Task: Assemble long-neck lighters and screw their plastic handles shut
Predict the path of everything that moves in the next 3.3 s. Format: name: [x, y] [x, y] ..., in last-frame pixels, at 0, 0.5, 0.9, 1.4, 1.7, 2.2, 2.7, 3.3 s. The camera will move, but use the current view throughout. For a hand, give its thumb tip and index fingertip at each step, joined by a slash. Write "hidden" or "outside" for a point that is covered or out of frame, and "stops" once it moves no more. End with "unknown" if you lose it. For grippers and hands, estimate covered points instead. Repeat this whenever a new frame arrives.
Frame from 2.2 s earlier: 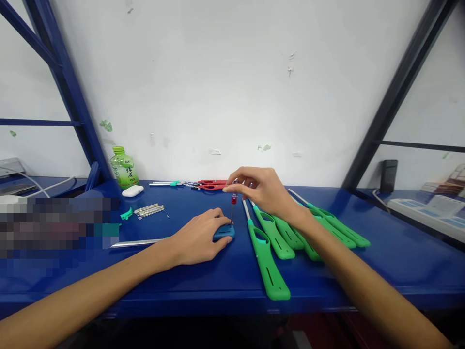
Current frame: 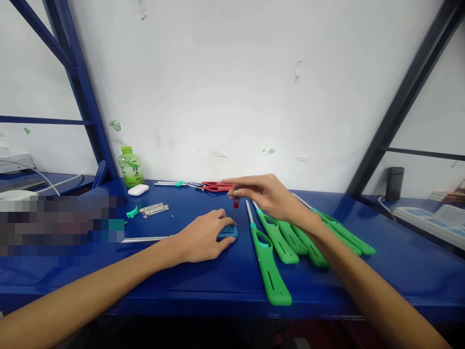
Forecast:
blue long-neck lighter: [223, 233] [223, 232] [223, 233] [224, 234] [224, 232] [223, 233] [223, 234] [209, 222]
small red screwdriver: [236, 203] [236, 201] [236, 202] [235, 202] [236, 201] [237, 203] [241, 191] [243, 187]
left hand: [235, 238]/[236, 227] [235, 238]/[236, 227] [232, 239]/[237, 227] [232, 238]/[237, 228] [233, 235]/[237, 229] [231, 236]/[238, 228] [230, 240]/[238, 226] [222, 244]/[252, 238]
right hand: [234, 191]/[219, 187] [230, 189]/[228, 190] [228, 192]/[225, 194] [229, 193]/[220, 189] [234, 192]/[221, 190] [228, 197]/[226, 194] [239, 177]/[231, 167] [244, 173]/[234, 165]

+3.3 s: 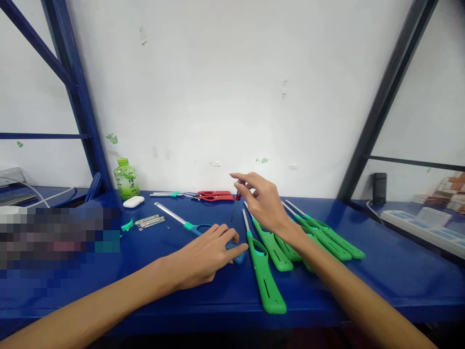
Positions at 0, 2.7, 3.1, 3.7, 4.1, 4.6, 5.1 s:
blue long-neck lighter: [206, 233] [249, 264] stops
red lighter handle shell half: [216, 198] hidden hidden [205, 239] [195, 248] stops
red lighter handle cover half: [216, 196] hidden hidden [205, 235] [197, 227] [193, 221] [196, 219]
right hand: [238, 184]/[229, 176] [215, 249]/[210, 247] [217, 251]/[215, 246] [221, 244]/[220, 225] [215, 247]/[211, 218] [216, 248]/[214, 234] [216, 242]/[216, 237]

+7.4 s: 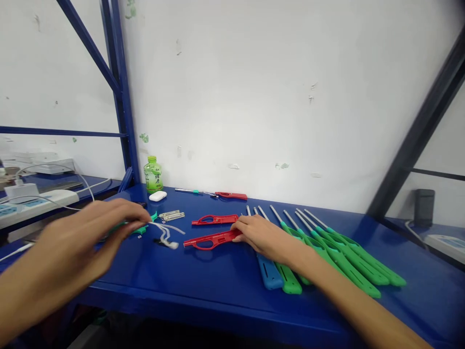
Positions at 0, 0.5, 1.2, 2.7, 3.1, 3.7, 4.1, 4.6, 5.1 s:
red lighter handle shell half: [214, 239] [209, 258] [206, 257] [207, 258] [210, 265] stops
metal lighter neck with green collar and wires: [122, 226] [163, 255] [166, 254] [156, 264] [158, 270] stops
left hand: [135, 226]/[145, 222] [187, 247]/[192, 254] [177, 254]/[186, 250] [165, 262]/[170, 273] [174, 272]/[179, 277] stops
right hand: [234, 238]/[233, 237] [224, 263]/[226, 251] [224, 263]/[225, 252] [225, 262]/[224, 252] [229, 269]/[229, 255] [216, 294]/[221, 266] [216, 267]/[217, 267] [219, 252]/[219, 255] [220, 249]/[222, 251]

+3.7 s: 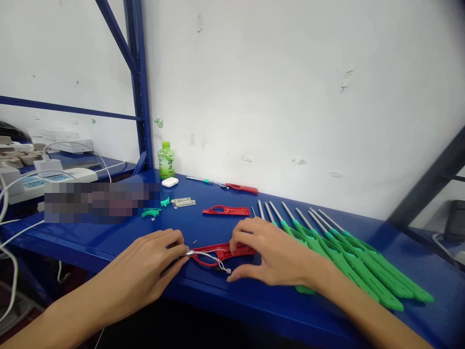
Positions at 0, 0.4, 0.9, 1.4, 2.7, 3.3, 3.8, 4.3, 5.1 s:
green plastic trigger: [151, 212] [151, 212] [151, 212] [151, 212] [153, 213] [154, 208] [203, 248] [207, 260] [211, 261]
left hand: [188, 255]/[188, 263] [186, 254]/[188, 263] [188, 254]/[188, 261] [188, 254]/[188, 262] [160, 202]/[163, 204] [156, 205]/[157, 206] [198, 245]/[209, 245] [195, 255]/[208, 254] [199, 262]/[212, 258]
right hand: [229, 282]/[233, 255] [229, 256]/[229, 256] [232, 242]/[231, 244] [233, 239]/[234, 241] [231, 257]/[231, 259] stops

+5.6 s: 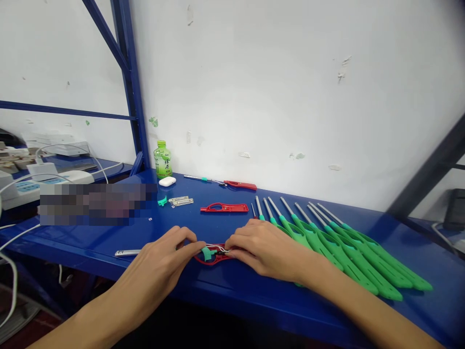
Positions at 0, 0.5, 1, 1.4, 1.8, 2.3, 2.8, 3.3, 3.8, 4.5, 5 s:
metal lighter neck with green collar and wires: [170, 250] [170, 251] [170, 250] [172, 250] [173, 250] [175, 247] [175, 247] [176, 246] [179, 246] [183, 243] [187, 239]
green plastic trigger: [207, 253] [210, 253] [212, 251] [214, 251] [214, 250] [214, 249] [216, 249] [216, 250] [217, 252] [220, 252] [221, 252]
left hand: [189, 251]/[210, 247] [197, 249]/[209, 251] [201, 244]/[208, 249] [204, 245]/[213, 248] [204, 243]/[210, 247] [201, 241]/[212, 244] [202, 242]/[212, 245] [198, 244]/[214, 246] [199, 244]/[216, 245] [201, 245]/[218, 246] [201, 244]/[220, 247]
right hand: [228, 255]/[227, 254] [228, 254]/[226, 254] [227, 252]/[225, 252] [229, 249]/[227, 251] [228, 250]/[228, 254] [226, 253]/[224, 254] [229, 253]/[226, 255] [226, 246]/[222, 245] [226, 246]/[226, 245] [225, 237]/[226, 238] [226, 236]/[226, 236]

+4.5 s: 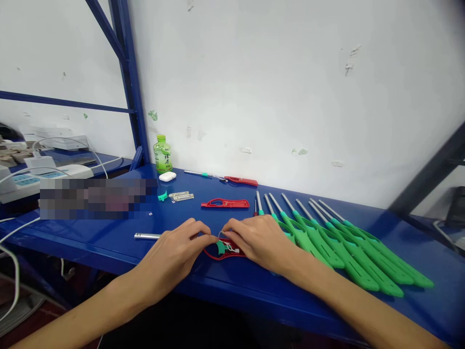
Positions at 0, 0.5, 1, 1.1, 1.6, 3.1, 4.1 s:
left hand: [201, 240]/[219, 242] [201, 240]/[221, 242] [200, 239]/[219, 242] [203, 238]/[219, 242] [210, 242]/[218, 245] [208, 242]/[214, 244] [198, 240]/[204, 247]
right hand: [226, 232]/[227, 233] [226, 232]/[226, 232] [225, 231]/[224, 233] [224, 231]/[224, 234] [224, 231]/[224, 231] [218, 263]/[221, 246] [233, 258]/[215, 257]

